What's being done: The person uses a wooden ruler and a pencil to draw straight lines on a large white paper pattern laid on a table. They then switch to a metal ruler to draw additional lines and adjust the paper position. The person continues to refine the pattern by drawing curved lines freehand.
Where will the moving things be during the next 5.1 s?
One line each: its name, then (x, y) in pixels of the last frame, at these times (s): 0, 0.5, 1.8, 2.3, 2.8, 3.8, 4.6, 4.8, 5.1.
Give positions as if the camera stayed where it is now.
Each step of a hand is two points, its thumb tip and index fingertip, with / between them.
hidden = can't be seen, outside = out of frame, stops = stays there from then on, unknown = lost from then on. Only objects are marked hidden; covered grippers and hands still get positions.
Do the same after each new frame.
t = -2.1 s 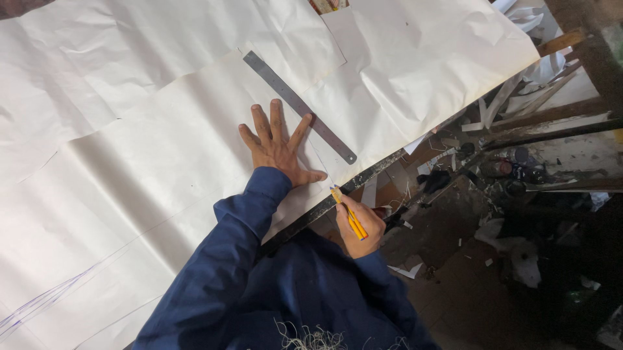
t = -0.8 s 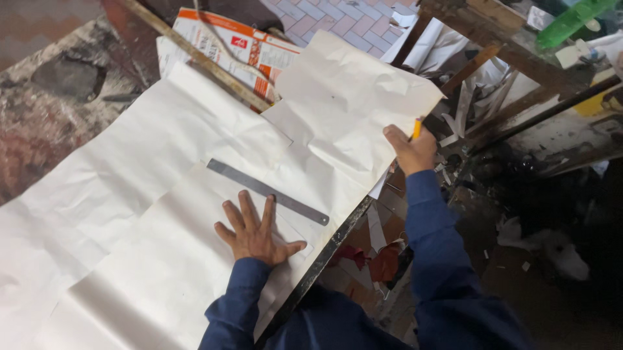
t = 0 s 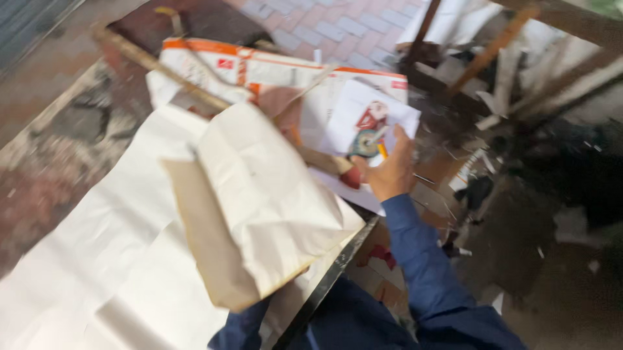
yellow pens taped together: (383, 150) (220, 219) (84, 131) hidden hidden (251, 303) outside outside outside
blue cylindrical weight with metal rod: (367, 144) (195, 234) (175, 267) stops
flat dark stone: (78, 122) (78, 122) (78, 122) hidden hidden (251, 307) outside outside outside
left hand: (307, 283)/(283, 233) (299, 267)/(274, 225) (277, 238)/(257, 214) unknown
right hand: (356, 157)/(390, 132) (207, 259)/(198, 205) (89, 160)/(84, 126) unknown

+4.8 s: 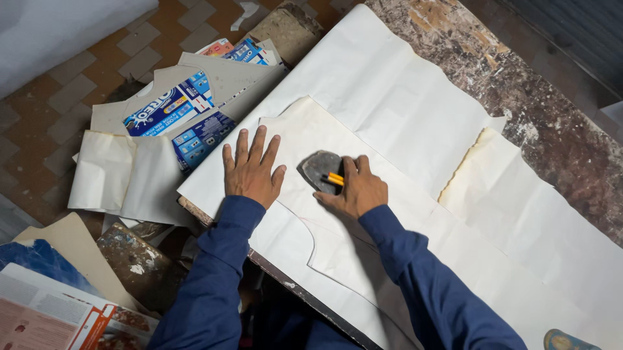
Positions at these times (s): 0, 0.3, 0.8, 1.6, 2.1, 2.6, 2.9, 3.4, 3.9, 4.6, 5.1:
yellow pens taped together: (335, 179) (305, 151) (389, 192) outside (434, 349) outside (394, 338) (347, 287) (345, 286) (348, 273) (344, 284)
flat dark stone: (322, 171) (295, 144) (300, 157) stops
left hand: (284, 166)/(277, 134) (274, 164)/(261, 131) (269, 167)/(248, 132) (394, 297)/(411, 281) (329, 264)/(339, 240) (322, 260)/(332, 241) (321, 262)/(328, 245) (315, 266)/(325, 247) (314, 263)/(324, 246) (308, 238)/(313, 232) (309, 238)/(313, 232)
right hand: (315, 198)/(348, 158) (285, 173)/(318, 127) (371, 186)/(366, 183) (433, 347)/(432, 337) (418, 347)/(414, 335) outside/(400, 337) (376, 335)/(375, 319) (334, 291)/(331, 276) (332, 290)/(329, 274) (335, 273)/(335, 260) (331, 282)/(331, 269)

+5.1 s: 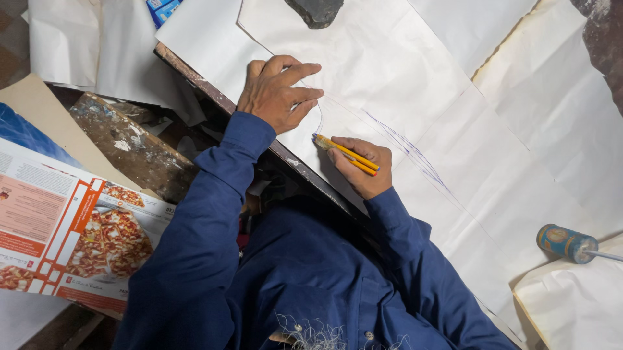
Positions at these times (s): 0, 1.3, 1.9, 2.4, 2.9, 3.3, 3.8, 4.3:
yellow pens taped together: (348, 155) (351, 121) (350, 108) (337, 91) (317, 67) (296, 46) (274, 28) (282, 6)
left hand: (312, 105)/(317, 97) (293, 85)/(294, 61) (297, 79)/(306, 50) (255, 63)/(258, 31) (247, 61)/(246, 28) (243, 64)/(239, 23) (237, 64)/(221, 11) (260, 54)/(246, 28)
right hand: (334, 151)/(334, 139) (337, 119)/(339, 106) (334, 105)/(335, 95) (321, 90)/(322, 79) (301, 67)/(301, 55) (280, 47)/(280, 36) (259, 29)/(259, 16) (265, 6)/outside

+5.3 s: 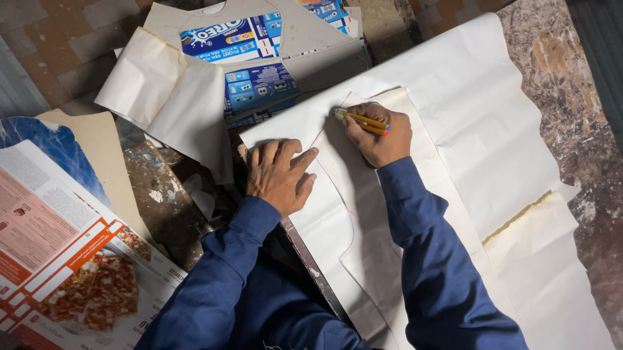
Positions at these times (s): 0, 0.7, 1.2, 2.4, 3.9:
yellow pens taped together: (363, 121) (386, 97) (395, 98) (407, 99) (432, 115)
left hand: (311, 178)/(314, 152) (311, 178)/(314, 152) (308, 178)/(313, 153) (305, 177)/(311, 153) (395, 148)/(390, 121)
right hand: (348, 118)/(353, 110) (370, 93)/(371, 92) (381, 97)/(382, 94) (396, 96)/(399, 89) (422, 103)/(422, 99)

